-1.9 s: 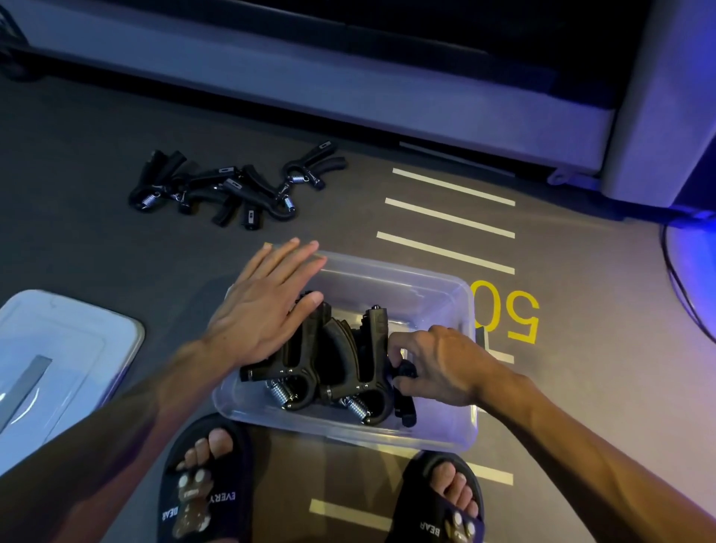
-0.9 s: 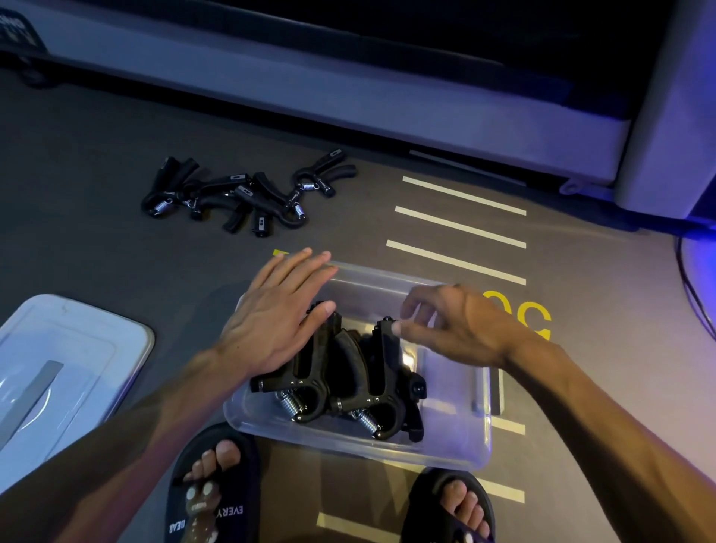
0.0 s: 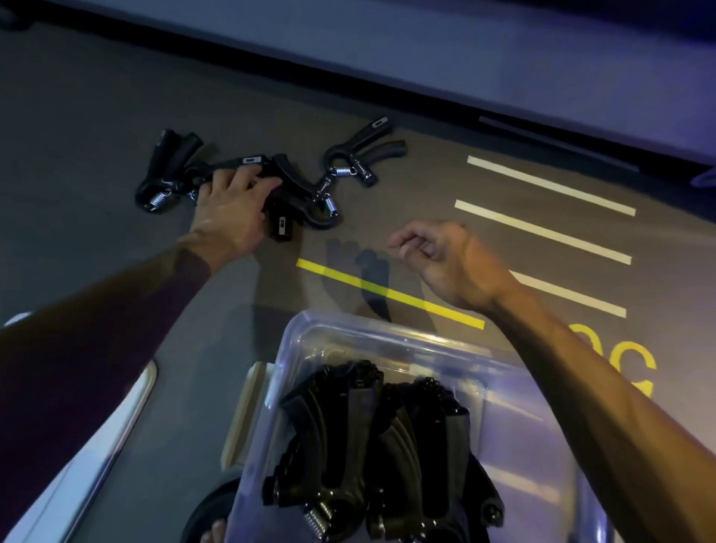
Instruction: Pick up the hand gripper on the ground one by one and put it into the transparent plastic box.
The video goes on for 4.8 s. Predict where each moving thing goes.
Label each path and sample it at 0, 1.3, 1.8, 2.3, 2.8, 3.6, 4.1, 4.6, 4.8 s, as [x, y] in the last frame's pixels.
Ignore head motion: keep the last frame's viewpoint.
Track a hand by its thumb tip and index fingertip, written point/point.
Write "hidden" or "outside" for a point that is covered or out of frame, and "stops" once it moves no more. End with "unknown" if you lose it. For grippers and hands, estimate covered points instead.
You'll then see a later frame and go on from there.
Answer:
black hand gripper: [296, 196] [520, 524] outside outside [624, 514] [505, 519] stops
left hand: [256, 217]/[271, 179] [628, 428]/[556, 373] [557, 433]/[521, 453] [662, 490]/[563, 451] [616, 490]/[569, 483] [500, 404]/[498, 428] [504, 416]/[493, 431] [494, 417]/[481, 428] [470, 392]/[466, 413]
right hand: [401, 250]/[389, 248] [539, 452]/[535, 403] outside/[640, 511] [699, 537]/[688, 443] [625, 509]/[640, 479] [519, 514]/[503, 484] [504, 529]/[497, 480] [521, 526]/[484, 461] [539, 439]/[509, 417]

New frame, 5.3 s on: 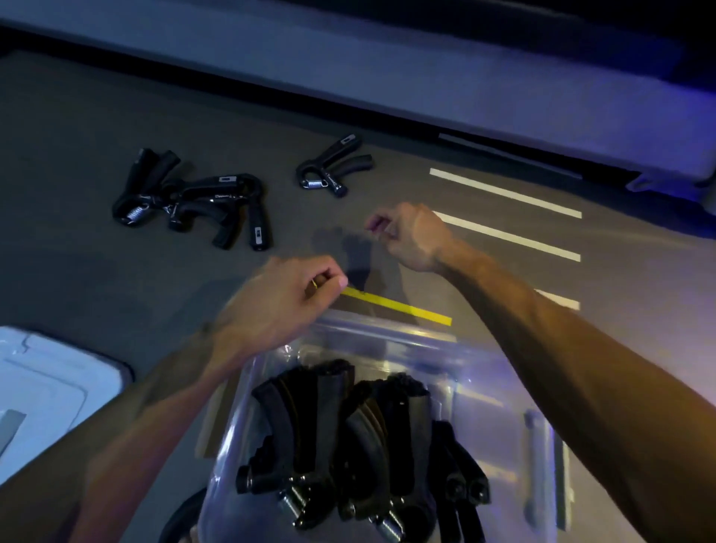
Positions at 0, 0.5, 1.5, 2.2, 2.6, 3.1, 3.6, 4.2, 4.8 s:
black hand gripper: [331, 168] [327, 166] [374, 274] [541, 436] [546, 525] [515, 533] [499, 518] [482, 505] [481, 502]
left hand: [345, 280]/[342, 290] [347, 283]/[351, 290] [324, 262]/[324, 246] [443, 378]/[456, 349] [482, 469]/[479, 441] [486, 526]/[461, 469] [476, 521]/[453, 470] [484, 529]/[474, 470] [472, 519]/[454, 464]
right hand: [384, 231]/[370, 231] [360, 201]/[347, 154] [416, 306]/[404, 280] [611, 457]/[615, 414] [531, 451]/[571, 456] [516, 473]/[531, 487] [482, 464]/[510, 454] [484, 503]/[484, 445] [489, 510]/[485, 455]

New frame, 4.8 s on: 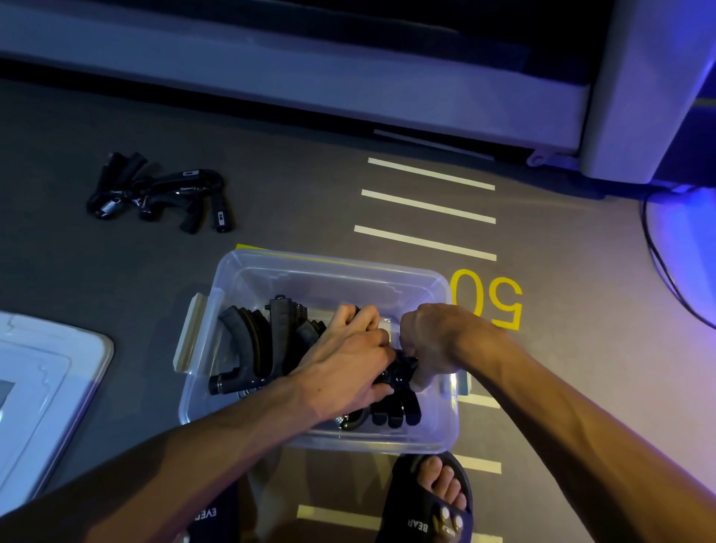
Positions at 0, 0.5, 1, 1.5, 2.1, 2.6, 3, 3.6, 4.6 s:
black hand gripper: [208, 202] [208, 202] [208, 202] [208, 202] [209, 204] [259, 195] [267, 160] [257, 268] [250, 288]
left hand: [399, 397]/[387, 365] [402, 400]/[392, 363] [343, 298]/[341, 296] [205, 232]/[207, 228] [205, 230]/[188, 229] [250, 203]/[234, 213] [229, 206]/[233, 233] [225, 227]/[231, 245] [238, 249]/[240, 249]
right hand: [411, 387]/[410, 354] [413, 388]/[410, 354] [346, 285]/[362, 294] [259, 204]/[257, 213] [271, 218]/[266, 223] [271, 179]/[286, 191] [316, 150]/[317, 135] [244, 262]/[235, 251] [261, 272]/[239, 277]

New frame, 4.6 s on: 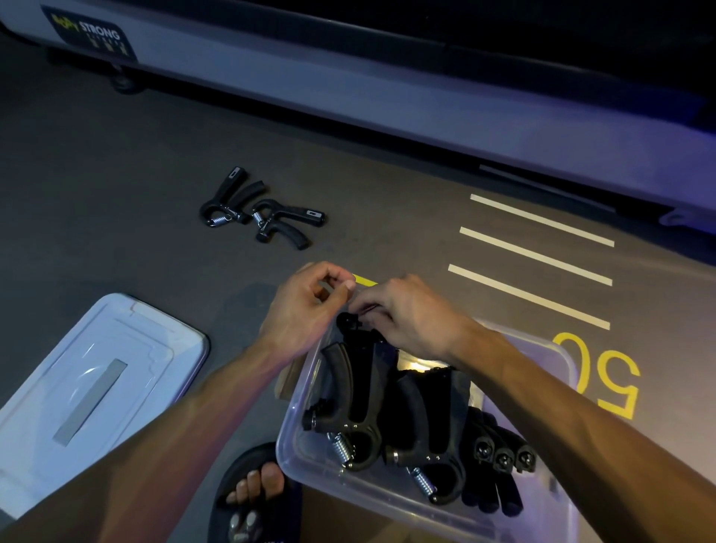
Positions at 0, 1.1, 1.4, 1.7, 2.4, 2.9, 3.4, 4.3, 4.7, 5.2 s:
black hand gripper: [356, 326] [354, 326] [352, 325] [355, 323] [355, 324] [379, 324] [402, 287] [413, 305] [376, 315] [370, 328]
left hand: [349, 284]/[352, 285] [342, 275]/[351, 284] [340, 275]/[348, 285] [338, 274]/[347, 285] [340, 277]/[349, 286] [343, 276]/[350, 284] [393, 289]/[403, 281] [352, 253]/[369, 247] [332, 254]/[354, 252] [344, 270]/[364, 269]
right hand: [370, 313]/[347, 313] [352, 321]/[346, 310] [360, 315]/[344, 318] [368, 310]/[341, 314] [353, 325]/[350, 308] [383, 314]/[372, 303] [424, 234]/[401, 223] [428, 296]/[463, 275] [375, 319]/[406, 305] [386, 321]/[401, 321]

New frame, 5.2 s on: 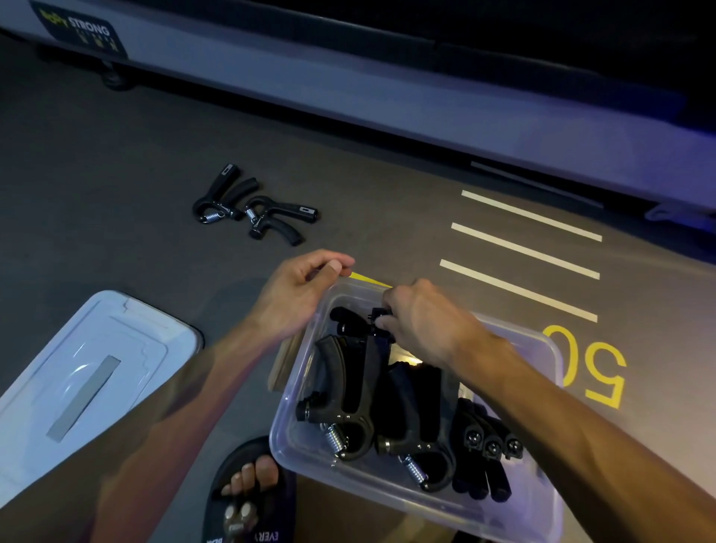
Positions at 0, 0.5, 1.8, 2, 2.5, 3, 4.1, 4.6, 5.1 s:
black hand gripper: [275, 217] [275, 217] [275, 217] [275, 217] [284, 219] [393, 223] [431, 331] [428, 339] [426, 340]
left hand: [337, 264]/[356, 262] [341, 265]/[358, 266] [323, 258]/[339, 261] [301, 255]/[302, 242] [302, 249]/[296, 238] [378, 210]/[383, 207] [357, 266]/[366, 270] stops
right hand: [378, 314]/[392, 314] [390, 314]/[392, 312] [385, 266]/[382, 266] [372, 240]/[368, 242] [375, 242]/[372, 243] [417, 217]/[422, 165] [454, 331]/[467, 321] [452, 339]/[460, 326] [462, 342]/[458, 332]

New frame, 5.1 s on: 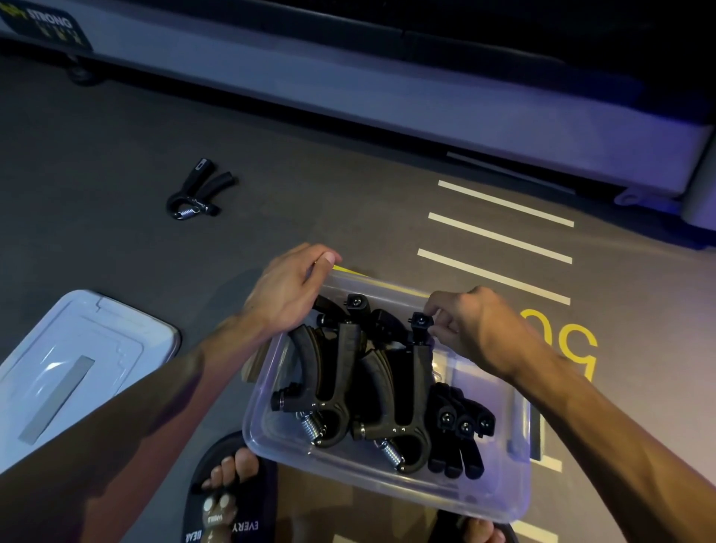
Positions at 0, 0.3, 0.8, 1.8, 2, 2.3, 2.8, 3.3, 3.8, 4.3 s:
black hand gripper: [198, 191] [198, 191] [198, 191] [198, 187] [202, 190] [251, 228] [277, 229] [368, 217] [535, 338] [471, 358]
left hand: [326, 253]/[340, 263] [327, 254]/[339, 264] [327, 254]/[340, 263] [227, 224]/[221, 204] [229, 221]/[219, 206] [255, 268]/[270, 250] [275, 255]/[281, 242] [323, 202]/[334, 189] [379, 269]/[406, 261] [370, 279]/[395, 278]
right hand: [433, 326]/[430, 317] [434, 325]/[434, 317] [429, 308]/[430, 299] [351, 232]/[347, 229] [353, 237]/[349, 231] [356, 240]/[353, 234] [368, 251]/[365, 241] [408, 226]/[410, 209] [526, 314]/[553, 303] [469, 358]/[490, 343]

